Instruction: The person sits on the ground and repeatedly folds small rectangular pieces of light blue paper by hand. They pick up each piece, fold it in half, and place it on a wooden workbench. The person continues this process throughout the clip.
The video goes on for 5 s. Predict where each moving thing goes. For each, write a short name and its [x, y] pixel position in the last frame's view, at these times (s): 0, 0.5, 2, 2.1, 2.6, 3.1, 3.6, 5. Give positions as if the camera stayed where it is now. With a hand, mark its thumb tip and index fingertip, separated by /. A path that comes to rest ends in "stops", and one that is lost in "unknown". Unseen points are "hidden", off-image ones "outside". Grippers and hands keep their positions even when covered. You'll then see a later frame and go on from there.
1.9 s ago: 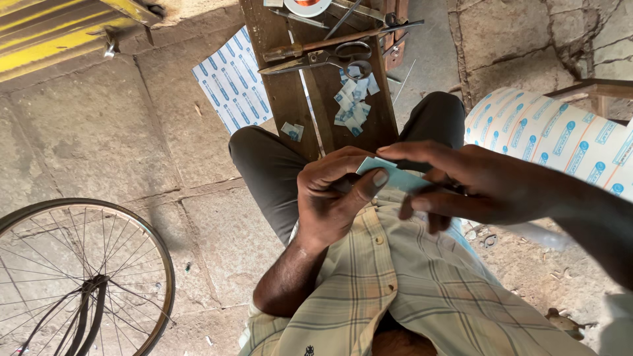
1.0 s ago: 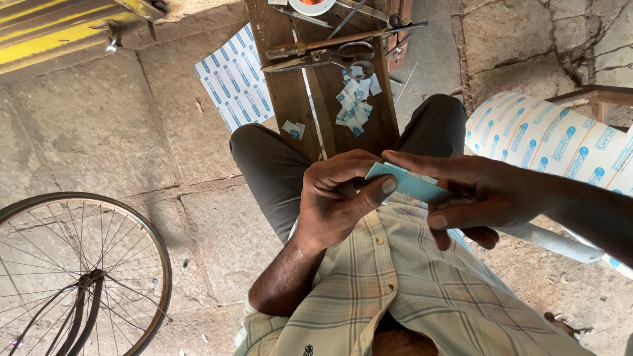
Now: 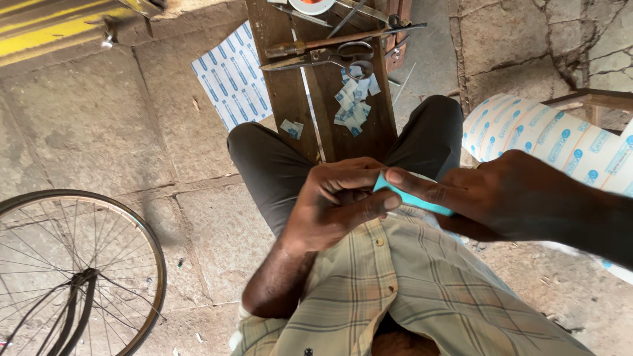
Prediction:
steel ruler: [440, 209] [464, 153] [482, 173] [482, 178] [470, 152] [404, 158] [411, 172] [467, 138]
small blue-and-white paper piece: [396, 192] [404, 172] [402, 190] [402, 187] [402, 183] [410, 184] [406, 192] [376, 163]
left hand: [394, 203]/[401, 192] [395, 179]/[391, 162] [390, 190]/[392, 181] [398, 193]/[393, 181] [388, 178]/[388, 177] [399, 178]/[395, 171] [402, 195]/[396, 187] [365, 159]/[367, 150]
right hand: [441, 223]/[396, 175] [424, 170]/[407, 163] [421, 188]/[420, 180] [417, 186]/[418, 176] [442, 169]/[434, 137] [430, 166]/[400, 167] [420, 177]/[409, 173] [458, 164]/[451, 159]

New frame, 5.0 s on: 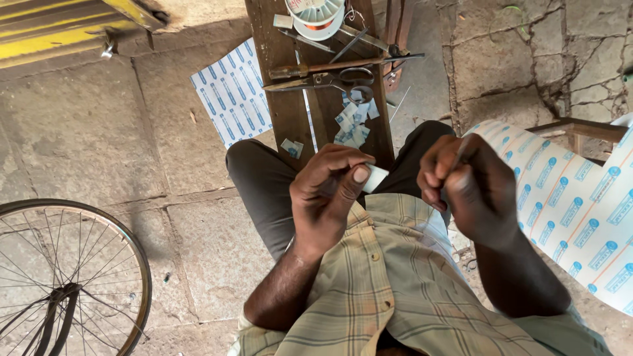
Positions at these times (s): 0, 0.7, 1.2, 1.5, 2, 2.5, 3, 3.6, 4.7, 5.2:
steel ruler: [460, 156] [404, 212] [447, 170] [388, 156] [465, 258] [506, 212] [464, 182] [474, 203] [480, 204] [448, 196]
small blue-and-white paper piece: [373, 178] [384, 212] [382, 165] [383, 167] [385, 193] [347, 205] [308, 123] [302, 144] stops
small blue-and-white paper piece: hidden hidden hidden hidden hidden hidden hidden [355, 142] [359, 141] [386, 154]
left hand: [363, 174]/[365, 165] [381, 192]/[382, 154] [376, 186]/[383, 196] [375, 185]/[374, 189] [376, 214]/[378, 220] [346, 224]/[352, 232] [307, 130]/[305, 130] [299, 129]/[288, 129] [355, 153]/[349, 143] [372, 157]/[379, 164]
right hand: [452, 180]/[444, 175] [384, 222]/[403, 209] [397, 187]/[397, 175] [399, 181]/[389, 127] [405, 210]/[385, 168] [515, 164]/[473, 119] [469, 170]/[454, 128] [478, 172]/[470, 136] [482, 174]/[480, 134] [442, 177]/[436, 146]

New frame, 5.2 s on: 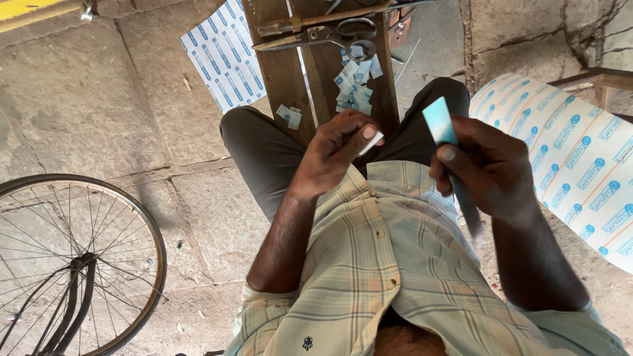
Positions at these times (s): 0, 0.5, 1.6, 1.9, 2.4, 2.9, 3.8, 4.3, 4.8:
steel ruler: [455, 173] [411, 136] [415, 156] [427, 171] [454, 194] [428, 185] [478, 134] [497, 147] [504, 146]
small blue-and-white paper piece: [372, 142] [353, 149] hidden hidden [405, 140] [386, 178] [422, 165] [420, 175] [423, 191]
left hand: [372, 134]/[380, 140] [380, 146]/[387, 136] [382, 156]/[384, 140] [382, 158]/[383, 145] [384, 165]/[387, 151] [388, 180]/[392, 169] [390, 170]/[386, 155] [397, 177]/[393, 160] [391, 180]/[395, 170]
right hand: [448, 153]/[442, 119] [423, 161]/[408, 118] [405, 177]/[399, 131] [424, 189]/[393, 127] [430, 217]/[394, 134] [426, 207]/[392, 145] [414, 168]/[409, 152] [419, 169]/[415, 159] [420, 179]/[416, 175]

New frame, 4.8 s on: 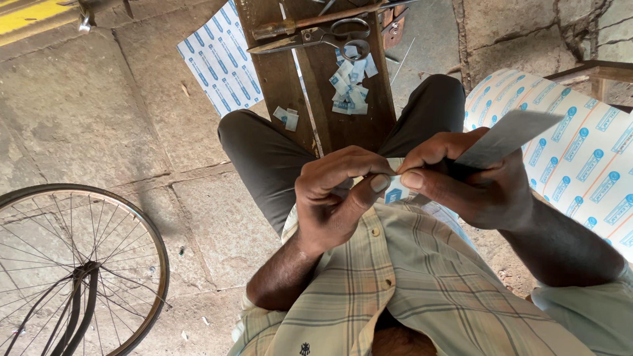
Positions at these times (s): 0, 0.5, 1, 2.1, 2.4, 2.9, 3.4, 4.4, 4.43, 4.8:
steel ruler: [497, 143] [488, 148] [490, 144] [400, 157] [412, 157] [519, 141] [425, 191] [451, 126] [450, 123] [396, 161]
small blue-and-white paper piece: [396, 190] [398, 185] [403, 199] [407, 185] [414, 197] [384, 158] [377, 185] [368, 139] [365, 139] [347, 135]
left hand: [386, 180]/[389, 170] [389, 177]/[386, 169] [391, 190]/[391, 182] [404, 190]/[397, 176] [403, 191]/[400, 181] [373, 154]/[379, 141] [377, 164]/[367, 126] [366, 158]/[374, 167] [361, 157]/[368, 164] [365, 162]/[370, 145]
right hand: [415, 178]/[411, 174] [422, 178]/[409, 170] [420, 184]/[416, 181] [420, 173]/[409, 167] [431, 177]/[420, 181] [446, 160]/[463, 141] [386, 193]/[395, 186] [437, 167]/[442, 80] [440, 164]/[438, 86] [403, 192]/[404, 129]

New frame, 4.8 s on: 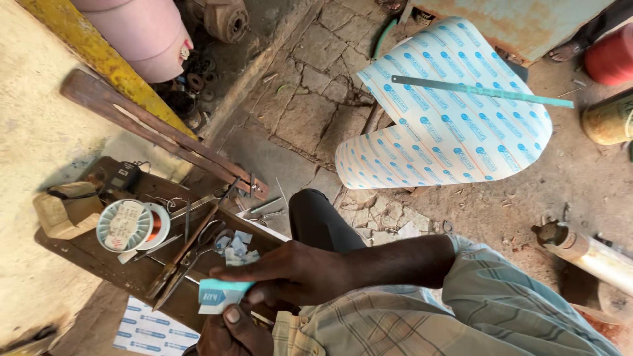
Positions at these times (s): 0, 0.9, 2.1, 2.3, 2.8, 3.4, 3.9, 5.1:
steel ruler: [235, 291] [273, 223] [246, 351] outside [268, 294] [276, 248] [252, 263] [258, 271]
small blue-and-white paper piece: [211, 298] hidden [223, 354] [230, 347] [250, 327] [212, 293] [234, 285] [241, 275]
left hand: [228, 305]/[242, 281] [237, 320]/[255, 308] [258, 300]/[266, 287] [249, 298]/[255, 285] [227, 306]/[225, 289] [217, 291]/[215, 274] [247, 287]/[242, 278] [249, 285]/[244, 281]
right hand: [258, 301]/[224, 271] [271, 254]/[236, 240] [270, 351]/[231, 336] [268, 345]/[232, 343] [274, 321]/[240, 282] [253, 225]/[243, 226] [262, 269]/[234, 256] [265, 280]/[245, 264]

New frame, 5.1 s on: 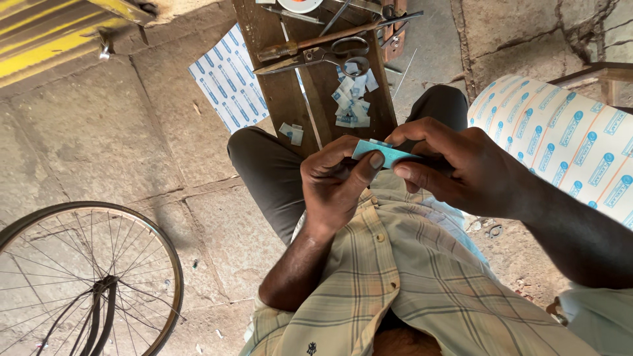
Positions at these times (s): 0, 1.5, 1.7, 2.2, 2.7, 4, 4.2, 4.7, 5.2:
steel ruler: [401, 157] [433, 178] [432, 181] [440, 189] [478, 133] [488, 142] [499, 146] [512, 138] [420, 134]
small blue-and-white paper piece: [380, 143] [387, 155] [387, 156] [382, 166] [380, 163] [399, 190] [401, 187] [404, 192] [393, 168]
left hand: [377, 160]/[377, 152] [381, 173]/[381, 166] [381, 174]/[383, 166] [378, 170]/[380, 161] [377, 171]/[377, 150] [387, 184]/[388, 175] [388, 185]/[388, 175] [391, 182]/[390, 180] [382, 166]/[377, 160]
right hand: [401, 172]/[393, 138] [435, 189]/[383, 140] [434, 200]/[380, 141] [428, 220]/[379, 154] [442, 151]/[418, 140] [427, 173]/[422, 160] [424, 175]/[417, 169] [420, 175]/[417, 172] [413, 147]/[409, 135]

